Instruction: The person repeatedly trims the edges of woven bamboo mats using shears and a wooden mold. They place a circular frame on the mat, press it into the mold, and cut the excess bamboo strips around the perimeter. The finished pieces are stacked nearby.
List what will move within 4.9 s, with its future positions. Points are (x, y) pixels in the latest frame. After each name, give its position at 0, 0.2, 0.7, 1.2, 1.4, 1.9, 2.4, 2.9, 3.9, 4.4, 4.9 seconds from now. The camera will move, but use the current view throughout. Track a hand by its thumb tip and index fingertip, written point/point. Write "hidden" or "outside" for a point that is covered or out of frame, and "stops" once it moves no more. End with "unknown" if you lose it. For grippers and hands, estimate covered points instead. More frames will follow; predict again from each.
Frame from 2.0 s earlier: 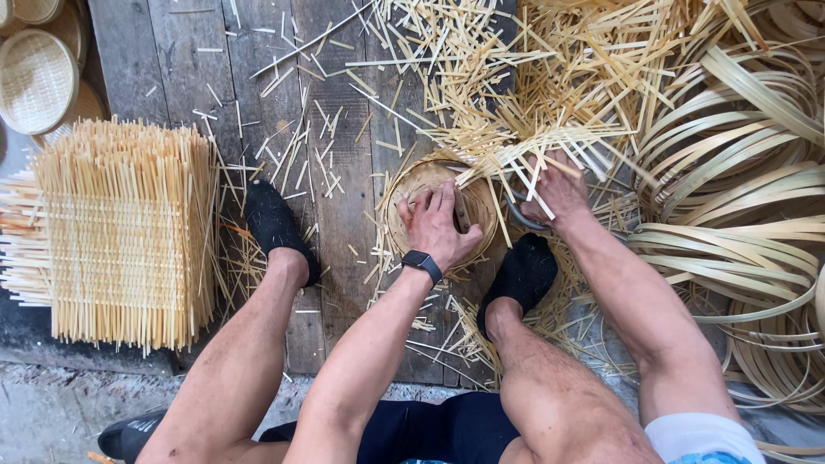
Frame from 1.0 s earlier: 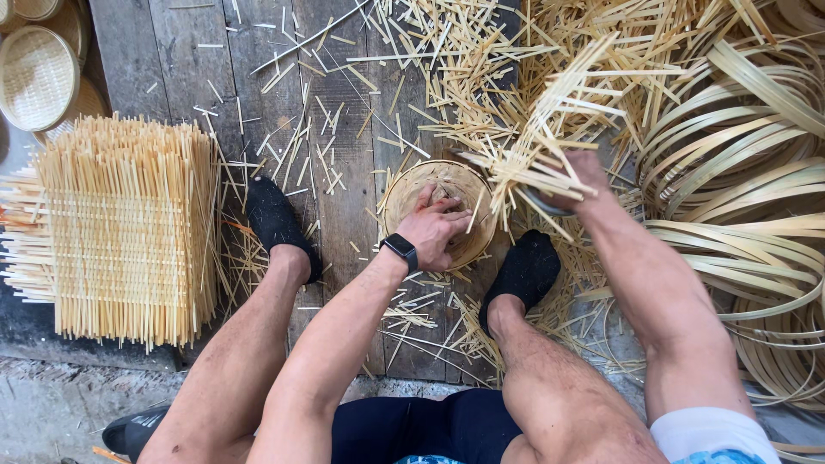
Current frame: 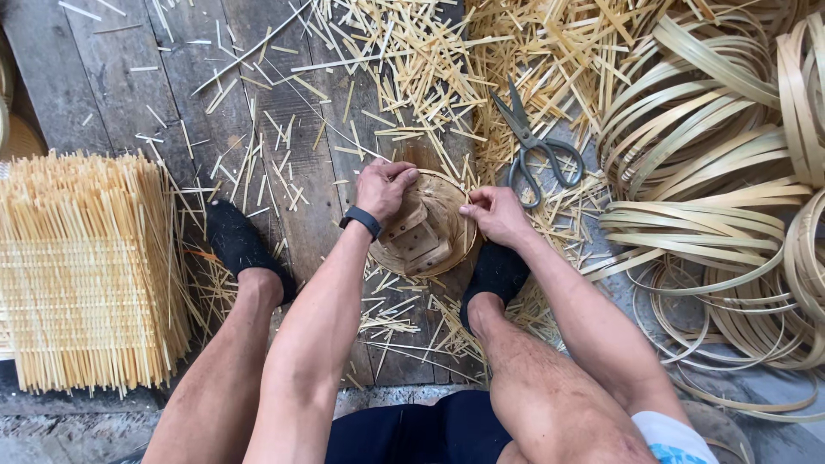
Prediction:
round wooden mold: (420, 227) (424, 226) (419, 228) (410, 214) (407, 219) (413, 202) (429, 201) (453, 203) (508, 199) (516, 208) (467, 203)
round woven bamboo tray: (421, 224) (424, 223) (416, 231) (405, 222) (401, 228) (387, 210) (398, 199) (361, 212) (352, 219) (296, 113) hidden
left hand: (413, 173)/(408, 167) (418, 171)/(414, 166) (370, 219)/(361, 217) (375, 242)/(384, 239) (386, 254)/(391, 251) (378, 240)/(369, 215) (387, 207)/(384, 183) (310, 186)/(333, 190) (318, 215)/(318, 205) (277, 155)/(289, 151) (417, 195)/(421, 193)
right hand: (462, 210)/(469, 199) (464, 208)/(470, 207) (467, 219)/(479, 213) (462, 233)/(459, 234) (455, 232)/(456, 235) (447, 229)/(463, 193) (419, 234)/(430, 205) (472, 224)/(457, 208) (531, 218)/(511, 206) (541, 223)/(520, 213) (511, 210)/(481, 206)

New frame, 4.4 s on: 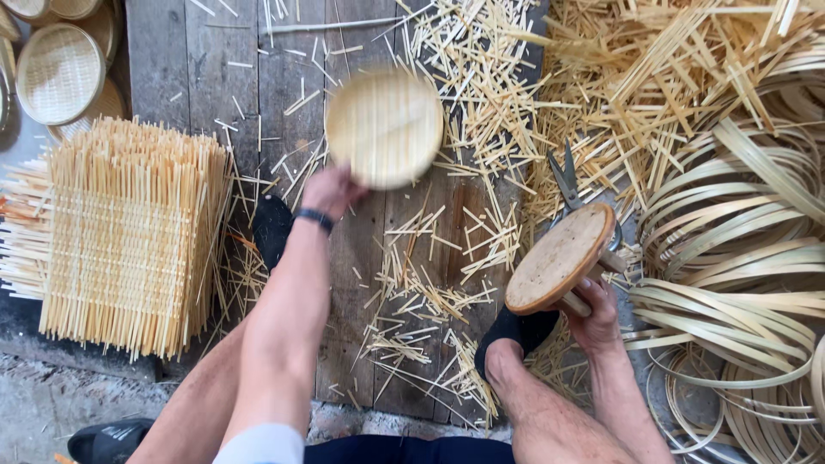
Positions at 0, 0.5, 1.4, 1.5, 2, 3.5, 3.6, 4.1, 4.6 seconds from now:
round wooden mold: (561, 259) (510, 244) (457, 214) (459, 208) (461, 208) hidden hidden hidden hidden
round woven bamboo tray: (383, 128) hidden hidden hidden hidden hidden hidden outside outside
woven bamboo mat: (120, 241) (120, 241) (107, 236) (108, 234) (71, 240) (453, 215) (457, 215) (474, 210) (472, 209)
left hand: (344, 159)/(355, 158) (465, 225)/(467, 225) (196, 235)/(151, 230) (193, 244)/(143, 240) (120, 209)/(130, 211) (424, 263)/(461, 220) (427, 260)/(463, 220) (445, 271)/(476, 217) (446, 264)/(477, 209)
right hand: (586, 280)/(564, 265) (558, 261)/(528, 250) (497, 250)/(490, 254) (499, 242)/(491, 247) (513, 258)/(502, 261) (509, 239)/(514, 226) (512, 237)/(515, 223) outside outside

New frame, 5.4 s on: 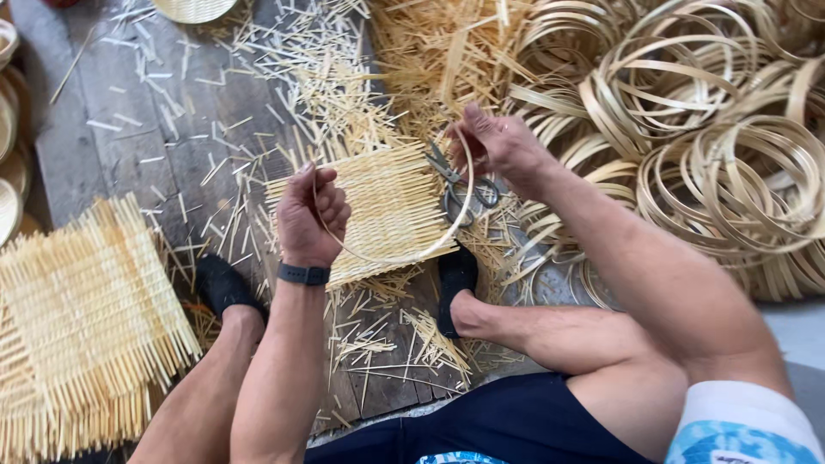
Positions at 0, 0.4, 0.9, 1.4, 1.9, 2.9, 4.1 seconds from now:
thin bamboo hoop: (392, 191) (374, 187) (356, 196) (368, 204) (375, 220) (361, 221) (353, 219)
left hand: (304, 167)/(327, 179) (286, 182)/(301, 200) (274, 196)/(297, 199) (288, 218)/(307, 233) (321, 224)/(316, 221) (313, 235)/(305, 231) (307, 233)/(301, 228)
right hand: (467, 115)/(463, 144) (449, 138)/(439, 167) (432, 160)/(418, 178) (436, 162)/(432, 192) (416, 198)/(415, 188) (401, 199)/(405, 192) (399, 198)/(401, 192)

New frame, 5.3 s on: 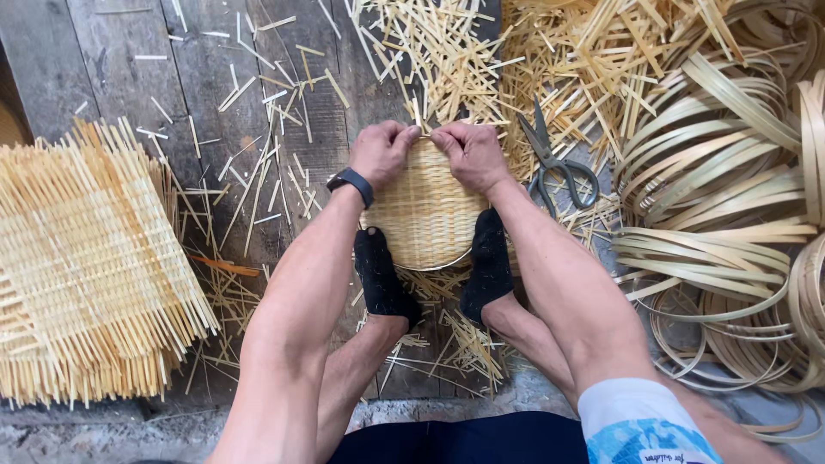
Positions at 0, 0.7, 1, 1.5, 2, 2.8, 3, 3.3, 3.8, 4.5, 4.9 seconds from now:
metal shears: (548, 162) (548, 162) (548, 162) (534, 179) (519, 191) (497, 205) (515, 219) (491, 212) (504, 199) (510, 195) (492, 199)
round wooden mold: hidden hidden hidden (438, 235) (415, 216) (406, 219) (407, 221) (424, 218) (431, 222) (438, 234) (441, 243)
woven bamboo mat: (424, 204) (434, 197) (447, 250) (497, 337) (457, 271) (420, 251) (422, 256) (440, 248) (459, 249) (469, 259) (470, 265)
thin bamboo hoop: (424, 202) (417, 198) (418, 212) (436, 239) (414, 219) (404, 220) (407, 221) (424, 218) (431, 222) (436, 234) (440, 243)
left hand: (413, 131)/(406, 140) (398, 121)/(389, 140) (412, 146)/(397, 152) (418, 283)/(424, 275) (440, 237)/(394, 184) (395, 247)/(427, 196) (425, 238)/(372, 190) (455, 230)/(383, 195) (450, 243)/(398, 183) (444, 262)/(429, 190) (446, 274)/(447, 205)
right hand: (431, 140)/(431, 140) (458, 132)/(459, 159) (529, 136)/(525, 157) (550, 229)/(560, 219) (520, 229)/(527, 217) (485, 240)/(499, 247) (502, 243)/(528, 240) (507, 238)/(527, 232) (523, 209)/(536, 210) (517, 222)/(550, 202) (515, 212)/(531, 205)

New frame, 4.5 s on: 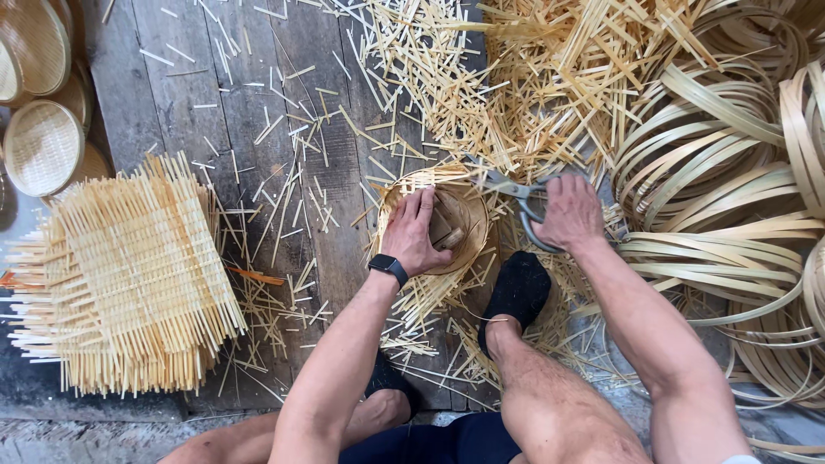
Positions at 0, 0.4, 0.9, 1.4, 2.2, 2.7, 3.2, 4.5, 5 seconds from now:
metal shears: (522, 192) (507, 198) (513, 199) (517, 208) (509, 203) (511, 202) (503, 197) stops
bunch of bamboo offcuts: hidden hidden hidden hidden (484, 188) (497, 184) (480, 156) (523, 180) (517, 170)
left hand: (446, 253)/(427, 183) (449, 264)/(442, 196) (451, 255)/(408, 194) (448, 254)/(414, 197) (450, 242)/(390, 198) (451, 251)/(406, 190) (459, 234)/(406, 191) (448, 256)/(430, 191) (436, 263)/(450, 200)
right hand: (523, 215)/(555, 194) (524, 207)/(540, 199) (528, 201)/(543, 197) (525, 216)/(532, 209) (524, 216)/(525, 205) (521, 209)/(538, 206) (517, 206)/(537, 193) (521, 198)/(523, 186) (527, 201)/(528, 194)

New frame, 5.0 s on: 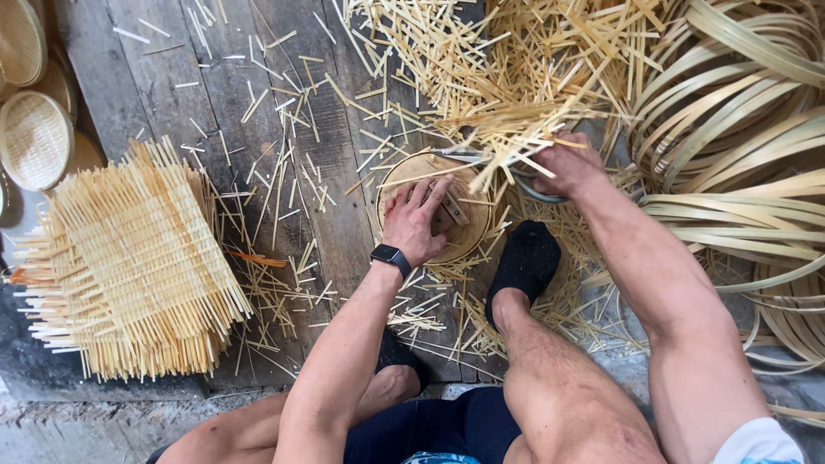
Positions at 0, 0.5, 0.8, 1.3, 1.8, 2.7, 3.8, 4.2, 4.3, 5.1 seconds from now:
metal shears: (513, 166) (533, 137) (560, 107) (556, 118) stops
round wooden mold: (434, 208) (437, 205) (434, 204) (438, 213) (434, 220) (437, 205) (506, 199) (480, 208) (463, 208) (403, 194)
woven bamboo mat: (434, 208) (442, 204) (439, 203) (447, 208) (440, 217) (438, 206) (344, 201) outside hidden hidden
thin bamboo hoop: (434, 208) (438, 205) (438, 203) (441, 210) (436, 218) (437, 205) (348, 200) hidden hidden hidden
woven bamboo mat: (149, 245) (149, 245) (149, 245) (149, 245) (149, 245) (149, 245) (149, 245) (149, 245) (149, 245) (109, 249)
bunch of bamboo offcuts: (526, 135) (526, 101) (582, 49) hidden hidden hidden hidden hidden hidden hidden
left hand: (438, 241)/(449, 174) (443, 238)/(456, 175) (438, 159)/(421, 132) (441, 161)/(438, 153) (384, 201)/(381, 201) (415, 247)/(415, 242) (340, 236)/(350, 233) (396, 169)/(406, 181) (413, 189)/(426, 198) (159, 252)/(137, 238)
right hand: (537, 169)/(538, 161) (543, 133)/(545, 125) (539, 153)/(599, 117) (478, 206)/(486, 203) (484, 219)/(493, 214) (483, 225)/(483, 227) (540, 207)/(511, 192) (512, 214)/(486, 195) (491, 210)/(465, 197) (472, 204)/(466, 203)

